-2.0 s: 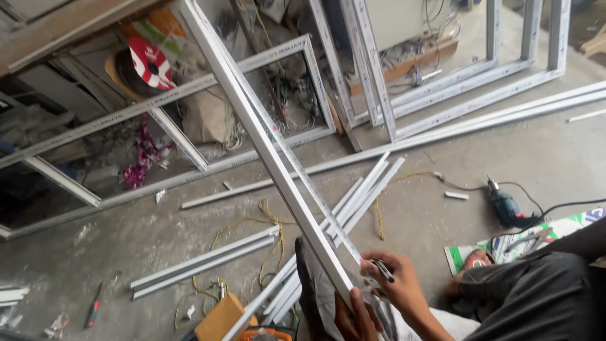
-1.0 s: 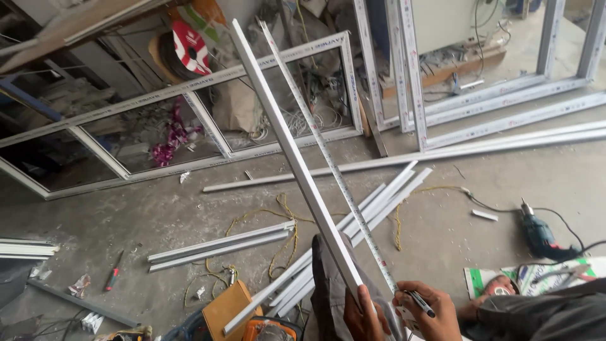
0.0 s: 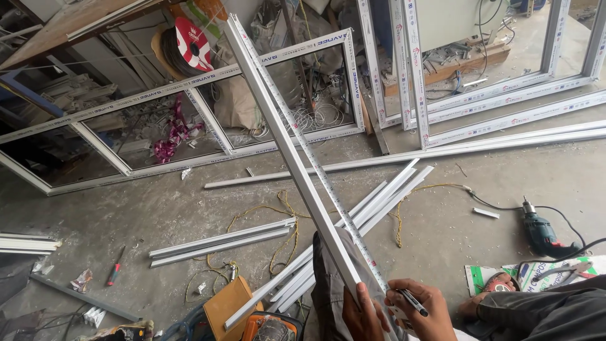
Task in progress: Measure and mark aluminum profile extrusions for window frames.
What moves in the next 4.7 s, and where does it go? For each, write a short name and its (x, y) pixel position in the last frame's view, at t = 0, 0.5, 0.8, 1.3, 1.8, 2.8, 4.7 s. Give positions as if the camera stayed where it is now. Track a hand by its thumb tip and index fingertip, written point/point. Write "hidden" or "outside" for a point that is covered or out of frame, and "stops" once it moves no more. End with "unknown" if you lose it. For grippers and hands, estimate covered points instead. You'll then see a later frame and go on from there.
long white aluminum profile: (305, 185) (302, 183) (305, 187) (275, 190) (264, 193) (329, 204) (358, 219)
steel tape measure: (314, 163) (311, 162) (309, 169) (278, 186) (261, 192) (328, 202) hidden
marker pen: (414, 302) (410, 304) (406, 308) outside outside outside hidden
left hand: (360, 281)/(360, 280) (359, 282)/(360, 282) (354, 282)/(360, 280) (341, 264)/(331, 254) (317, 240)/(327, 246) (354, 224)/(358, 227) (372, 231)/(382, 234)
right hand: (392, 293)/(389, 288) (388, 294)/(386, 292) (383, 298)/(380, 296) (397, 333)/(395, 327) outside/(420, 338) outside unknown

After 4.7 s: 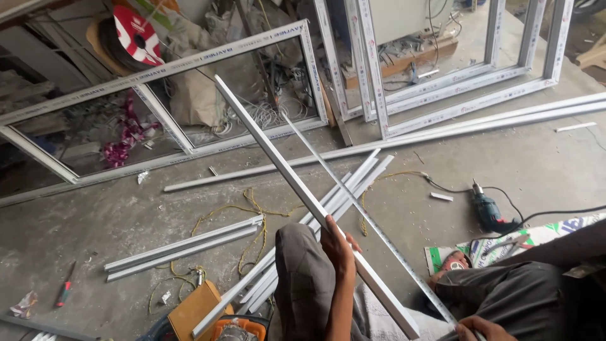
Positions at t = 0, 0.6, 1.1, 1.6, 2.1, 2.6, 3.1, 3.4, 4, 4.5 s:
long white aluminum profile: (313, 207) (352, 254) (352, 247) stops
left hand: (327, 218)/(337, 219) (349, 244)/(363, 256) (348, 242)/(360, 250) stops

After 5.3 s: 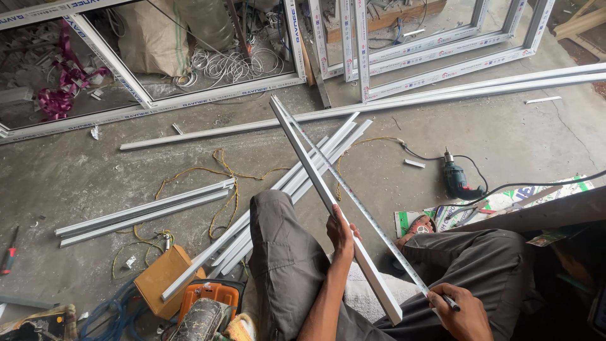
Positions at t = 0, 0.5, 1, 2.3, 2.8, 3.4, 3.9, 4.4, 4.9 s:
long white aluminum profile: (335, 210) (335, 210) (335, 210) (332, 209) (332, 209) (332, 209) (331, 208) (331, 207) (308, 199)
left hand: (333, 205)/(345, 215) (333, 205)/(344, 215) (332, 205)/(344, 215) (331, 205)/(344, 215) (331, 205)/(344, 216) (332, 204)/(342, 214) (332, 204)/(343, 214) (331, 203)/(343, 214) (312, 199)/(325, 209)

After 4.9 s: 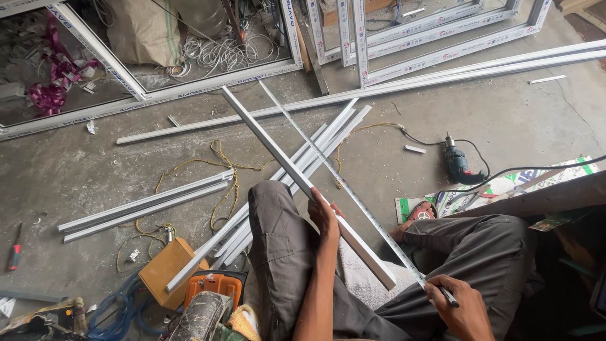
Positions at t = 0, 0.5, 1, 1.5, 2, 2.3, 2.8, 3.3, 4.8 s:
long white aluminum profile: (309, 189) (331, 180) (330, 178) (328, 178) (329, 179) (328, 178) (327, 177) (326, 177) (309, 172)
steel tape measure: (343, 184) (353, 169) (352, 156) (346, 157) (344, 163) (343, 165) (340, 165) (340, 167) (328, 172)
left hand: (312, 188)/(326, 198) (351, 197)/(352, 205) (352, 200)/(352, 207) (352, 202)/(351, 207) (352, 201)/(351, 207) (351, 200)/(351, 207) (350, 202)/(350, 207) (350, 202)/(349, 207) (323, 186)/(331, 192)
right hand: (428, 285)/(429, 289) (432, 276)/(431, 279) (439, 276)/(436, 279) (437, 278)/(435, 281) (436, 280)/(435, 281) (435, 281)/(434, 283) (434, 282)/(434, 284) (434, 284)/(433, 285) (427, 288)/(427, 289)

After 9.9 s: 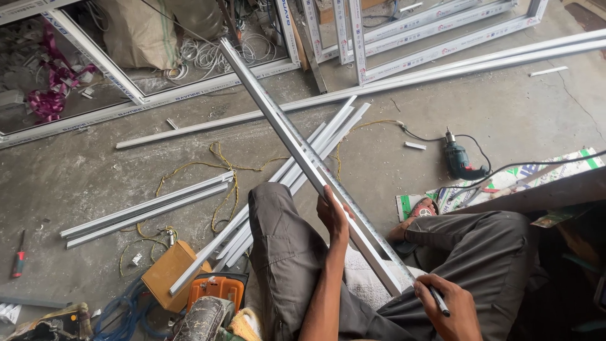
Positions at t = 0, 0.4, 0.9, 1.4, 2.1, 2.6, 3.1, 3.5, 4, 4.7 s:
long white aluminum profile: (311, 170) (305, 162) (303, 163) (298, 162) (305, 166) (307, 167) (308, 166) (305, 164) (302, 163) (309, 167)
steel tape measure: (320, 165) (311, 160) (308, 161) (304, 159) (314, 162) (319, 163) (318, 163) (320, 162) (332, 163) (361, 171)
marker pen: (439, 301) (433, 307) (429, 308) (431, 310) (446, 323) (453, 329) (456, 335) (459, 336) (460, 337) outside
left hand: (325, 185)/(337, 194) (322, 185)/(334, 202) (328, 183)/(336, 192) (323, 186)/(332, 200) (324, 183)/(334, 196) (323, 183)/(333, 196) (322, 180)/(332, 194) (319, 179)/(330, 193) (314, 178)/(326, 190) (315, 176)/(326, 191)
right hand: (418, 285)/(418, 284) (415, 292)/(413, 288) (417, 291)/(417, 286) (421, 295)/(421, 282) (428, 311)/(427, 305) (432, 308)/(422, 313) (446, 314)/(427, 299) (451, 317)/(435, 304) (444, 325)/(439, 309) (453, 339)/(449, 314)

